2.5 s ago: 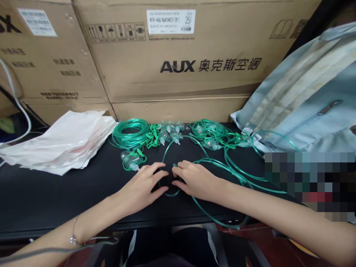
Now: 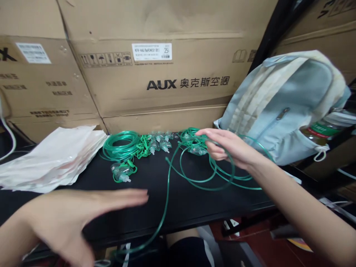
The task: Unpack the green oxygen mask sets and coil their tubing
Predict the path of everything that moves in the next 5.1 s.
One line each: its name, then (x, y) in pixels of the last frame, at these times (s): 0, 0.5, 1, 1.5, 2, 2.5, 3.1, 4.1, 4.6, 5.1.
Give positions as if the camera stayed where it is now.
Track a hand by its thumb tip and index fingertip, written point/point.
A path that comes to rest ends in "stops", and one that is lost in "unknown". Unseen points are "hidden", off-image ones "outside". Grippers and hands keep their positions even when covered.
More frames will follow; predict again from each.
green oxygen tubing: (182, 177) (142, 140) (158, 171) (188, 202) (178, 199) (174, 204) (170, 194) (201, 196) (185, 183) (184, 183)
right hand: (204, 131)/(197, 135) (243, 123)/(238, 119) (207, 77)/(197, 113) (185, 157)/(180, 156) (175, 197)/(178, 190) (176, 203)/(173, 185) (180, 174)/(177, 178) (174, 171)/(170, 174) (173, 173)/(169, 174) (171, 179)/(169, 173)

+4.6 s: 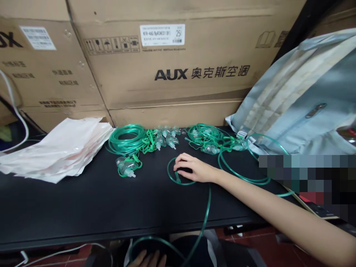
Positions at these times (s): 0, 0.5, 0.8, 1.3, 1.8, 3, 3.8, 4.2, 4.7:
green oxygen tubing: (192, 183) (191, 183) (189, 182) (181, 183) (184, 180) (186, 187) (181, 180) (178, 188) (183, 190)
right hand: (179, 172)/(174, 172) (177, 178)/(175, 171) (183, 174)/(173, 169) (184, 169)/(184, 179) (183, 167)/(180, 164) (184, 153)/(179, 152) (192, 180)/(187, 180) (187, 174)/(184, 177) (186, 166)/(172, 166)

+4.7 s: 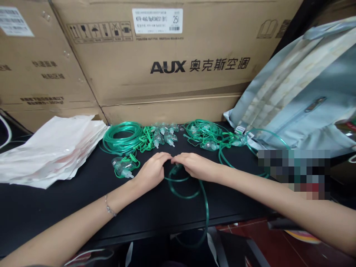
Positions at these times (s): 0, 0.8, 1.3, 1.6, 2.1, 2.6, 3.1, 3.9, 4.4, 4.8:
green oxygen tubing: (184, 189) (184, 189) (181, 189) (187, 183) (181, 169) (180, 162) (183, 174) (176, 175) (172, 177) (179, 171)
left hand: (159, 167)/(173, 160) (169, 161)/(175, 164) (171, 163)/(172, 163) (170, 163)/(171, 163) (160, 164)/(164, 164) (163, 160)/(164, 160) (171, 166)/(175, 157) (157, 171)/(160, 164) (163, 165)/(168, 164) (163, 164)/(165, 165)
right hand: (187, 165)/(172, 165) (177, 167)/(171, 167) (188, 199)/(184, 181) (229, 165)/(214, 154) (208, 100)/(213, 97) (177, 160)/(183, 155) (180, 158)/(171, 161) (175, 161)/(174, 160) (177, 166)/(175, 157) (208, 142)/(208, 127)

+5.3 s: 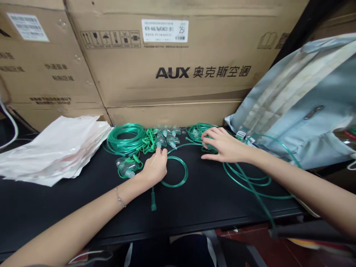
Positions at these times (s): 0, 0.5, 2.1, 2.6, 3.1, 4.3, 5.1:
green oxygen tubing: (181, 165) (180, 170) (194, 181) (191, 183) (205, 191) (179, 189) (180, 199)
right hand: (202, 154)/(206, 147) (192, 163)/(190, 158) (204, 169)/(196, 171) (198, 165)/(192, 165) (197, 159)/(190, 158) (197, 184)/(188, 194) (189, 178)/(179, 174)

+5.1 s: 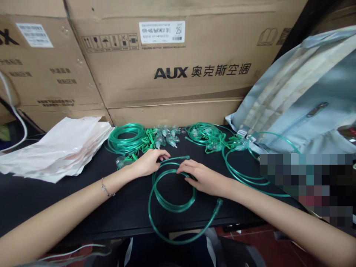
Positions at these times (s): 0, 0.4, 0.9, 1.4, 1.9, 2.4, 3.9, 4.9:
green oxygen tubing: (175, 197) (178, 190) (179, 188) (183, 187) (193, 193) (130, 135) (126, 136) (126, 136)
clear green oxygen mask: (122, 162) (122, 162) (122, 162) (122, 162) (122, 162) (122, 162) (129, 173) (164, 179)
green elastic strap: (132, 156) (132, 156) (132, 156) (132, 156) (132, 156) (132, 156) (137, 164) (173, 173)
left hand: (157, 162)/(171, 158) (170, 167)/(172, 159) (168, 169)/(173, 160) (167, 168)/(174, 162) (176, 170)/(178, 162) (135, 116)/(139, 113) (128, 180)/(137, 158) (167, 182)/(167, 171)
right hand: (186, 177)/(176, 172) (207, 228)/(198, 219) (195, 178)/(190, 180) (190, 168)/(178, 167) (185, 165)/(180, 164) unknown

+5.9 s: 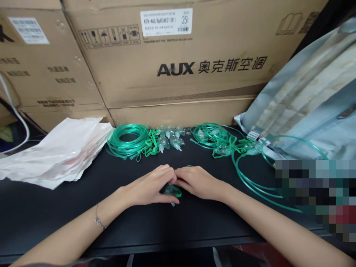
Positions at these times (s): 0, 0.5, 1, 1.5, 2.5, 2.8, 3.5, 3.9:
clear green oxygen mask: (170, 191) (165, 191) (151, 193) (157, 197) (158, 198) (161, 177) (176, 164) (172, 158)
green elastic strap: (177, 192) (183, 173) (194, 159) (173, 178) (148, 143) stops
left hand: (179, 200)/(171, 187) (171, 200)/(156, 193) (161, 198)/(144, 193) (163, 201)/(149, 197) (161, 199)/(150, 196) (168, 187)/(159, 185) (177, 160)/(171, 158) (180, 162)/(171, 162)
right hand: (174, 182)/(175, 183) (187, 160)/(194, 167) (201, 149)/(205, 157) (184, 182)/(174, 173) (148, 131)/(145, 131) (160, 145)/(152, 145) (179, 158)/(180, 157) (178, 167)/(174, 156)

